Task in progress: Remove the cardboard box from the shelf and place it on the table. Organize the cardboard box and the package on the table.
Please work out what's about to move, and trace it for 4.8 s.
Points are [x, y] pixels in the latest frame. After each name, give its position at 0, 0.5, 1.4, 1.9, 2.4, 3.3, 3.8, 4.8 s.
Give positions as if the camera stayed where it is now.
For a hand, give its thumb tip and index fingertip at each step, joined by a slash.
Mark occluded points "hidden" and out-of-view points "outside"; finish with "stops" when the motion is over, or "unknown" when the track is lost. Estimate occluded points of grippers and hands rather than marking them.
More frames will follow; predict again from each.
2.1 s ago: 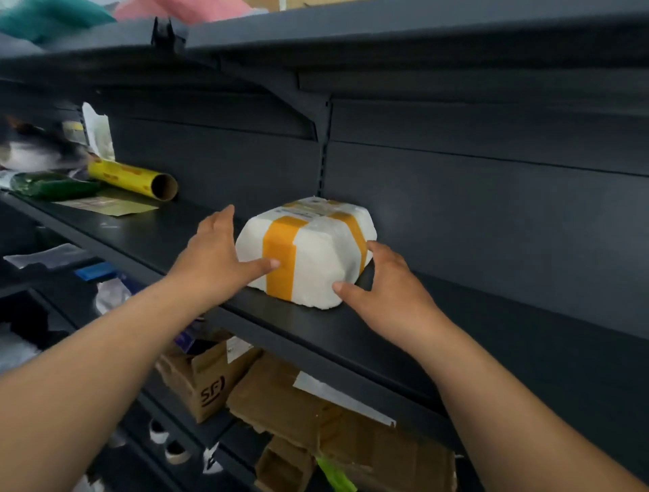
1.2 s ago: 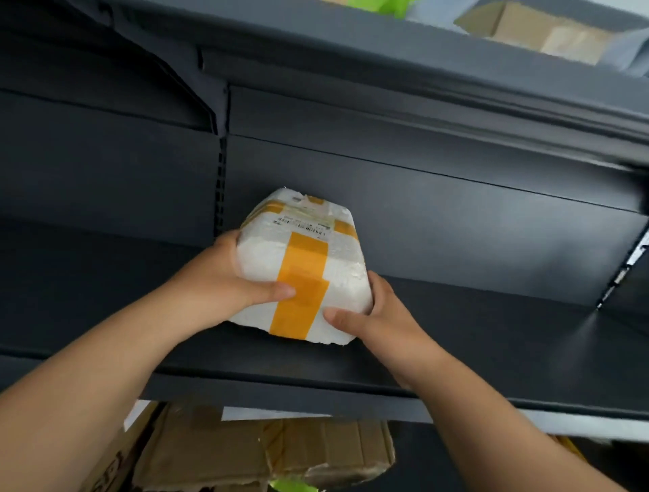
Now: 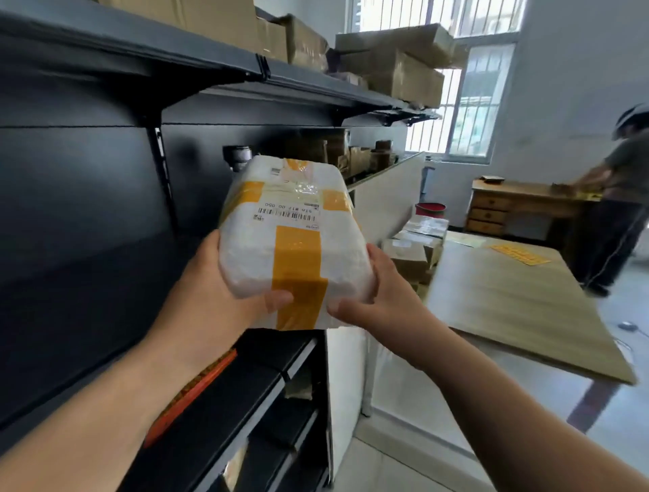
white foam package with orange tape: [295, 243] [418, 270] [441, 229] [422, 225] [423, 228] hidden hidden hidden
left hand: [296, 295]/[250, 222] [433, 283]/[408, 247] [448, 219]/[430, 210] [429, 213]/[415, 210] [431, 216]/[426, 197] outside/[646, 227] outside outside
right hand: [324, 306]/[352, 238] [454, 293]/[462, 265] [457, 228]/[467, 220] [433, 223]/[443, 219] [442, 225]/[451, 222] outside outside outside

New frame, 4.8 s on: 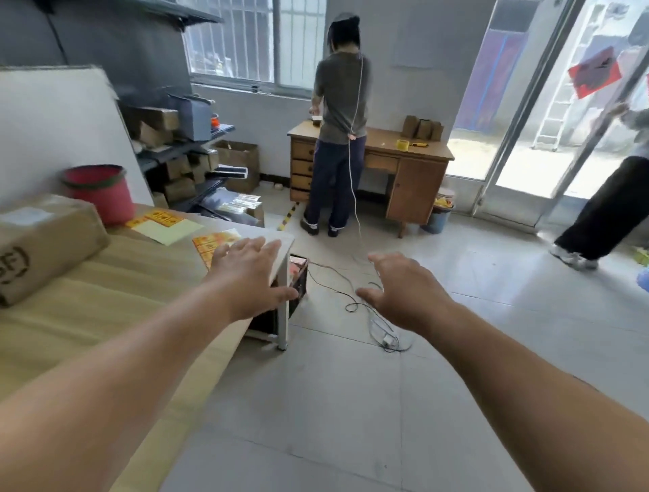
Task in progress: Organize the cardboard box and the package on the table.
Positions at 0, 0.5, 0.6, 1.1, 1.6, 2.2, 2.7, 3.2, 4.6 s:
white foam package with orange tape: hidden outside outside outside outside outside outside outside [36, 345]
large SF cardboard box: [46, 243] [46, 243] [46, 243] [46, 243] [46, 243] [26, 230] [19, 230] [26, 230] [26, 230]
left hand: [299, 285]/[279, 230] [223, 246]/[195, 213] [213, 238]/[187, 209] [183, 229]/[158, 211] [119, 218]/[78, 214] [11, 231]/outside outside outside [13, 363]/[15, 406]
right hand: [354, 286]/[368, 250] [268, 249]/[275, 227] [258, 241]/[264, 220] [215, 223]/[217, 210] [149, 208]/[142, 201] [76, 207]/[81, 204] [47, 207]/[53, 194] outside [35, 289]/[38, 285]

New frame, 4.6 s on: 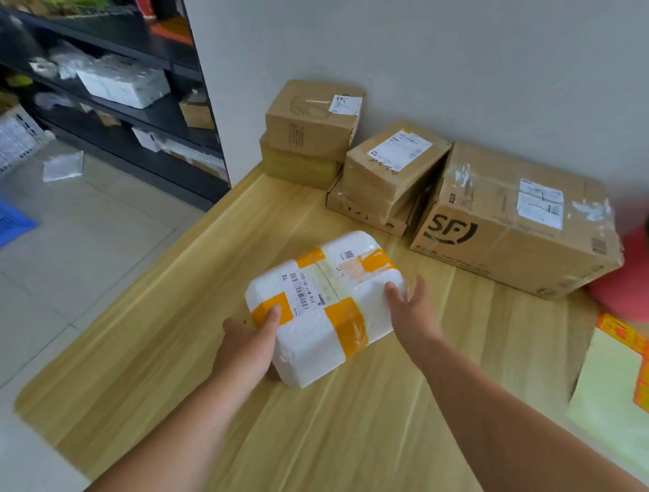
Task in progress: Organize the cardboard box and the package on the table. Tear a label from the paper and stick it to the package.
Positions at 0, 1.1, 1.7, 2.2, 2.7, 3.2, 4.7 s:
white foam package with orange tape: [326, 305] [428, 336] stops
partly used yellow sticker sheet: [616, 391] [616, 391] [616, 391] outside outside [582, 378] [397, 464]
red and yellow fragile label: [628, 336] [628, 336] [628, 336] outside outside [581, 200] hidden
left hand: [275, 306]/[244, 320] [565, 385]/[551, 319] [647, 471]/[645, 412] outside outside/[643, 342] [569, 307]/[606, 304] [483, 371]/[570, 377]
right hand: [390, 281]/[412, 275] [616, 392]/[633, 396] outside outside outside outside [561, 346]/[533, 343]

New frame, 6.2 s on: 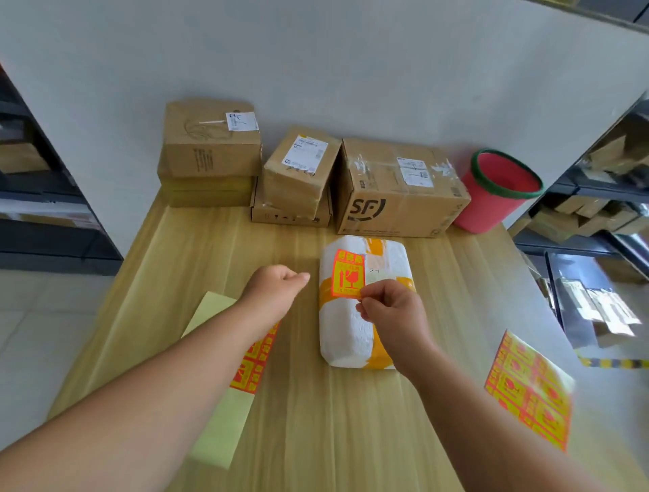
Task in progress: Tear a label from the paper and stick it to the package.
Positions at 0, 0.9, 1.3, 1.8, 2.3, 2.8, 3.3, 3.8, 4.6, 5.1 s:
white foam package with orange tape: [365, 301] [365, 301] [365, 301] [372, 306] [399, 317] [412, 329] [386, 304] [394, 301] stops
red and yellow fragile label: [348, 274] [387, 311] [407, 299] [452, 301] [456, 294] [468, 308] [437, 316] [417, 324] stops
left hand: [305, 272]/[302, 288] [372, 303]/[370, 312] [393, 288]/[392, 297] [410, 286]/[410, 231] [392, 261]/[337, 250] [412, 306]/[373, 287] [383, 300]/[342, 291] [392, 317]/[394, 299] [397, 319]/[404, 289] [395, 317]/[404, 293]
right hand: [368, 303]/[360, 296] [403, 339]/[402, 335] [413, 301]/[416, 302] [452, 309]/[459, 314] [455, 302]/[462, 306] [468, 317]/[475, 321] [441, 325]/[445, 328] [422, 326]/[429, 326] [421, 326]/[425, 323] [419, 321]/[425, 321]

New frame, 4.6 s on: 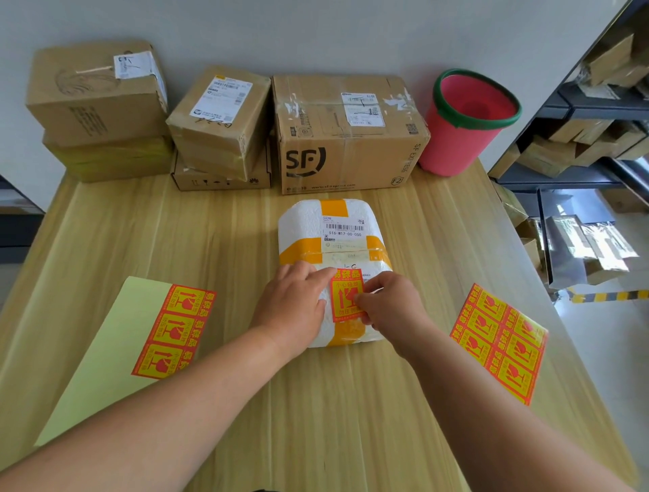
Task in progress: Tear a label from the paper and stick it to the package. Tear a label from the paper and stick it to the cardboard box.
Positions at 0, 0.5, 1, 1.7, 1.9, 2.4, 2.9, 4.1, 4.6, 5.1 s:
white foam package with orange tape: [334, 266] [333, 266] [335, 265] [335, 265] [339, 266] [457, 226] [476, 219] [479, 209] stops
large SF cardboard box: [348, 132] [348, 132] [348, 132] [348, 132] [348, 132] [348, 132] [348, 132] [350, 134] [359, 169] [340, 315]
red and yellow fragile label: [347, 294] [348, 293] [350, 294] [350, 293] [352, 288] [489, 242] [513, 225] hidden [511, 227] [511, 227]
left hand: [326, 291]/[335, 255] [324, 288]/[338, 259] [340, 306]/[334, 290] [349, 311]/[336, 258] [361, 311]/[305, 262] [484, 264]/[434, 220] [506, 243]/[461, 206] [307, 141]/[289, 140] [305, 201]/[272, 190] [250, 385]/[223, 350]
right hand: [357, 295]/[361, 291] [353, 290]/[362, 289] [351, 303]/[351, 281] [354, 316]/[361, 269] [366, 309]/[398, 264] [494, 260]/[515, 237] [518, 238]/[539, 216] [408, 135]/[419, 128] [443, 166]/[463, 144] [433, 380]/[464, 341]

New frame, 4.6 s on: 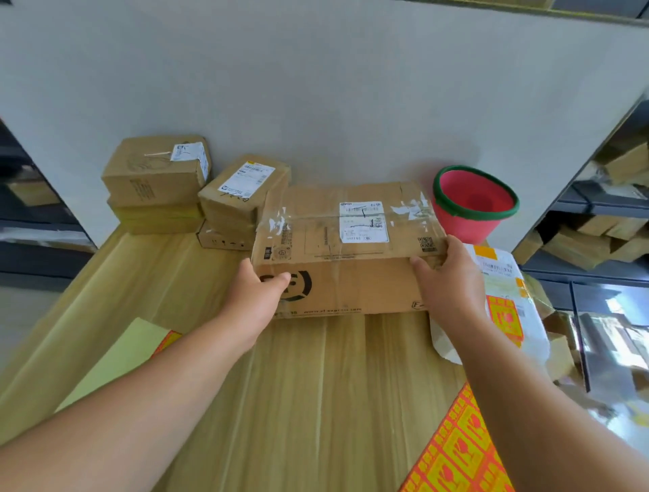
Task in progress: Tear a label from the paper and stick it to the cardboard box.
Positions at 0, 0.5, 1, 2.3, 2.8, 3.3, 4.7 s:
large SF cardboard box: [347, 246] [301, 390] [298, 402] [294, 378] [326, 377] stops
partly used yellow sticker sheet: [127, 355] [127, 355] [127, 355] [127, 355] [127, 355] [166, 406] [138, 341]
left hand: [285, 270]/[262, 258] [188, 444]/[178, 403] [178, 464]/[167, 411] [344, 424]/[321, 350] [104, 365]/[76, 311] [106, 403]/[100, 346] [48, 305]/[38, 299]
right hand: [415, 253]/[438, 234] [372, 478]/[415, 439] outside/[411, 474] [368, 436]/[391, 382] [152, 381]/[179, 329] [143, 366]/[175, 346] [46, 307]/[66, 292]

